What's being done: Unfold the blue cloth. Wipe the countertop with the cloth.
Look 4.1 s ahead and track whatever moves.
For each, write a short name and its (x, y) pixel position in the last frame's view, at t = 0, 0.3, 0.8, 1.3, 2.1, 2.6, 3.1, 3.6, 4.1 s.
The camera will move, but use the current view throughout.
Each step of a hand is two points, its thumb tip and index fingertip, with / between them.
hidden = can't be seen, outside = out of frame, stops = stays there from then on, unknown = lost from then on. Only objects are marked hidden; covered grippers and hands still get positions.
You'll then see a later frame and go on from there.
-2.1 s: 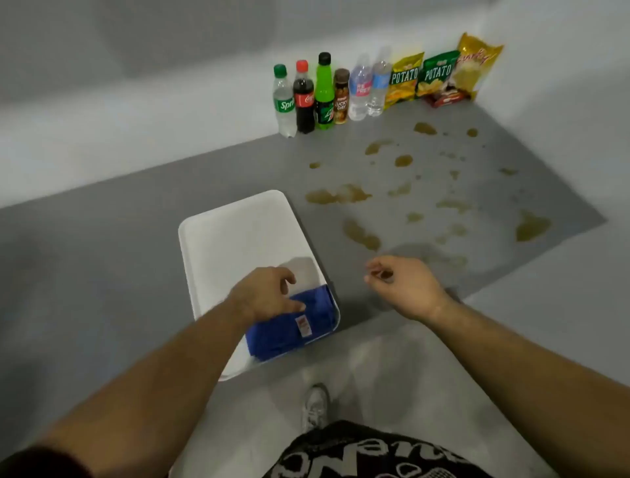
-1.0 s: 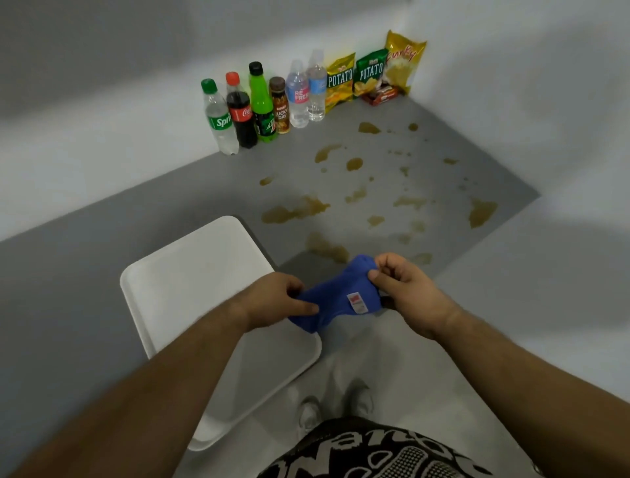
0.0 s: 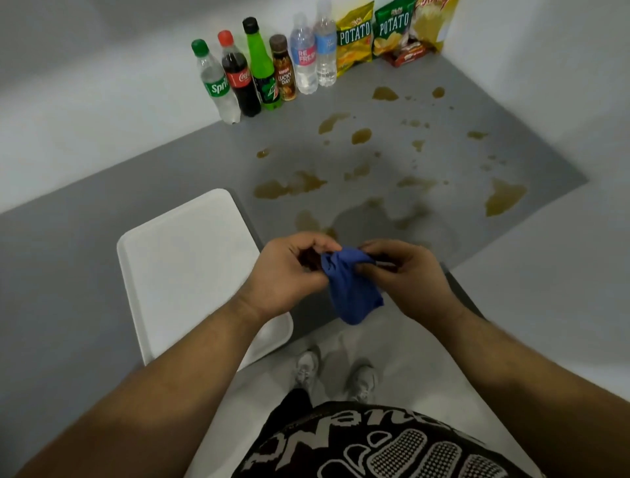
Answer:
blue cloth: (351, 283) (350, 274) (342, 284) (344, 279) (322, 258) (320, 265) (319, 251) (314, 227) (309, 243)
left hand: (329, 276)/(340, 249) (314, 267)/(318, 274) (305, 268)/(305, 261) (260, 257)/(255, 248) (265, 253)/(252, 233) (263, 234)/(250, 218) stops
right hand: (359, 266)/(357, 256) (384, 252)/(388, 248) (370, 256)/(365, 233) (308, 273)/(331, 244) (282, 250)/(314, 218) (286, 281)/(291, 247) (290, 252)/(304, 221) (289, 226)/(297, 200) (279, 250)/(284, 221)

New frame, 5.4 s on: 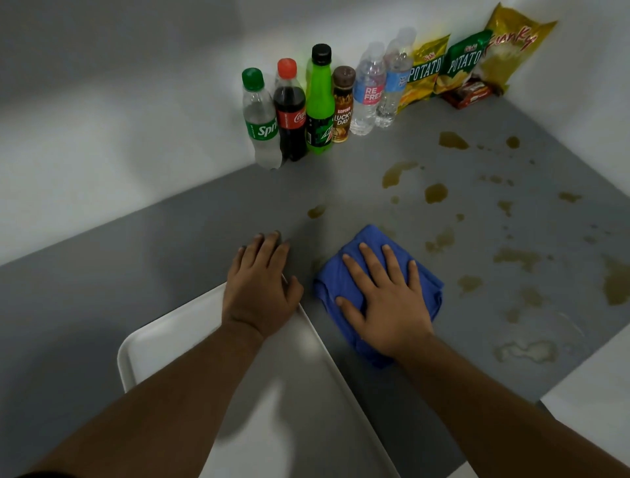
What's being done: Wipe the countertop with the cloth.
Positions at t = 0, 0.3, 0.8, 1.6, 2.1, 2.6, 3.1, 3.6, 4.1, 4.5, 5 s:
blue cloth: (378, 292) (374, 313) (377, 284) (369, 287) (348, 236) (338, 237) (359, 234) (354, 241) (362, 257) (421, 282) (434, 313)
left hand: (290, 276)/(281, 245) (288, 277)/(281, 247) (289, 276)/(282, 246) (283, 252)/(269, 229) (273, 243)/(262, 212) (277, 242)/(265, 207) (281, 241)/(264, 206) (283, 241)/(265, 207) (288, 241)/(267, 209) (357, 253)/(354, 232) (364, 257)/(354, 234)
right hand: (342, 296)/(351, 254) (334, 321)/(342, 278) (340, 288)/(351, 248) (333, 289)/(340, 250) (315, 234)/(325, 202) (306, 237)/(311, 205) (330, 239)/(334, 205) (323, 246)/(327, 212) (333, 255)/(341, 222) (386, 281)/(393, 245) (395, 322)/(405, 278)

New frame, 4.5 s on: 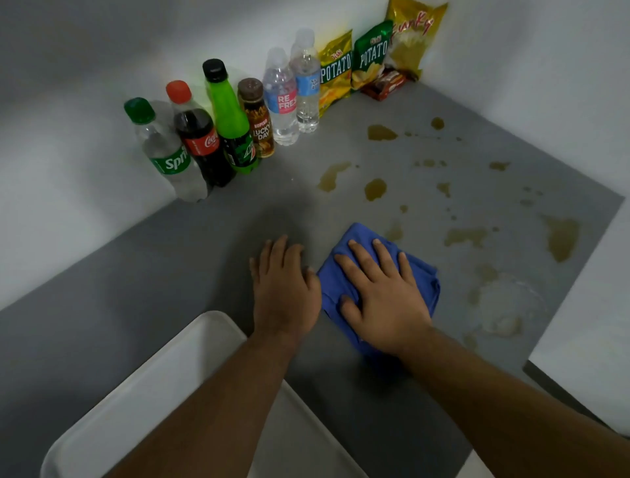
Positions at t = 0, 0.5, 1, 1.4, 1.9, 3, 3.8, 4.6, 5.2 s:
blue cloth: (378, 287) (396, 316) (398, 333) (420, 332) (474, 349) (503, 346) (510, 330) (518, 331) (523, 326)
left hand: (306, 272)/(299, 250) (314, 275)/(300, 252) (314, 277)/(299, 253) (316, 277)/(299, 253) (373, 309)/(359, 284) (392, 313)/(371, 283) (419, 313)/(394, 279) stops
right hand: (342, 294)/(342, 254) (360, 336)/(361, 287) (360, 346)/(361, 295) (374, 336)/(383, 281) (433, 342)/(432, 298) (470, 348)/(464, 303) (468, 325)/(466, 281) (491, 349)/(478, 302) (498, 338)/(488, 294)

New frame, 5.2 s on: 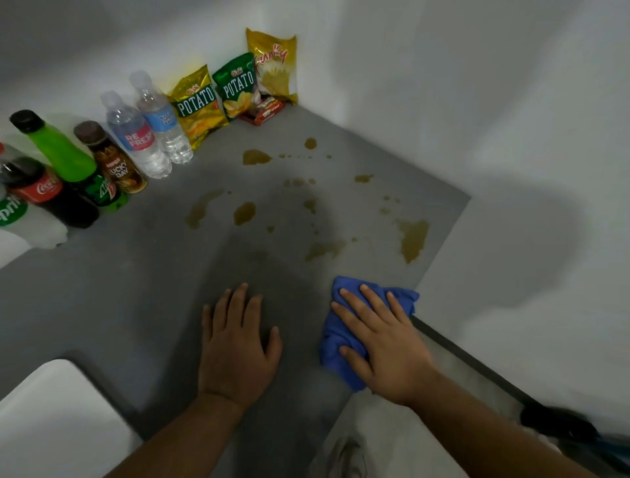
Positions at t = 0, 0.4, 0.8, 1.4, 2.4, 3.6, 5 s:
blue cloth: (365, 328) (381, 297) (395, 276) (400, 261) (413, 238) (416, 215) (392, 239)
left hand: (272, 330)/(256, 302) (339, 308)/(330, 284) (351, 314)/(340, 284) (349, 316)/(337, 284) (351, 317)/(340, 284) (352, 313)/(337, 284) (294, 294)/(281, 275)
right hand: (342, 343)/(339, 302) (352, 304)/(353, 269) (366, 274)/(368, 239) (366, 263)/(371, 229) (382, 232)/(387, 204) (379, 208)/(387, 183) (363, 244)/(352, 215)

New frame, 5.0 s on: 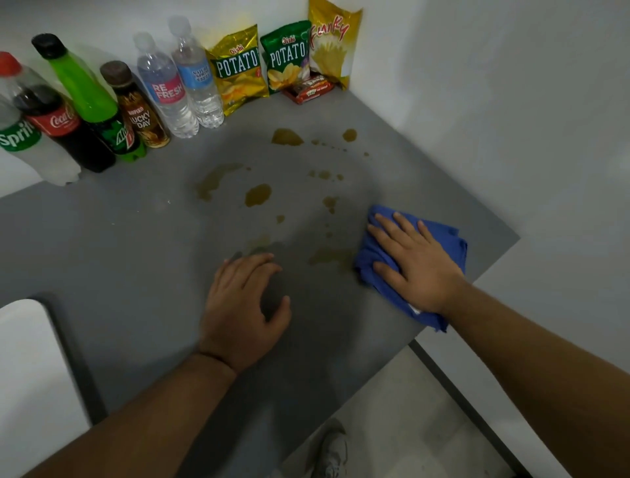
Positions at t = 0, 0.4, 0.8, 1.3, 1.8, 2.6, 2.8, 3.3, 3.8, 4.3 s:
blue cloth: (411, 264) (413, 244) (412, 280) (371, 305) (334, 296) (329, 315) (330, 278) (304, 298) (276, 300) (256, 279)
left hand: (283, 298)/(276, 272) (260, 292)/(245, 266) (260, 291)/(246, 266) (259, 292)/(244, 266) (258, 292)/(245, 265) (212, 275)/(205, 254) (183, 263)/(173, 240) (187, 264)/(178, 243) (185, 267)/(177, 244) (181, 266)/(175, 242)
right hand: (376, 261)/(373, 226) (374, 229)/(388, 202) (376, 283)/(374, 243) (334, 313)/(332, 269) (288, 294)/(298, 251) (292, 329)/(286, 282) (288, 277)/(296, 236) (273, 313)/(266, 268) (244, 312)/(240, 268) (215, 287)/(221, 244)

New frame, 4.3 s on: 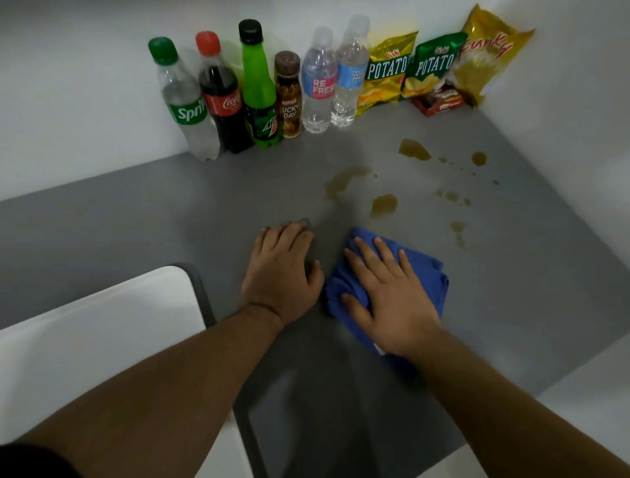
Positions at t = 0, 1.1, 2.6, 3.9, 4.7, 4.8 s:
blue cloth: (386, 294) (397, 238) (355, 229) (326, 221) (314, 231) (303, 255)
left hand: (314, 264)/(306, 239) (266, 212)/(259, 189) (265, 216)/(261, 193) (209, 207)/(221, 186) (226, 209)/(231, 179) (227, 209)/(233, 178)
right hand: (345, 293)/(350, 250) (357, 219)/(377, 192) (326, 231)/(322, 201) (299, 218)/(296, 188) (277, 218)/(289, 188) (267, 250)/(275, 215)

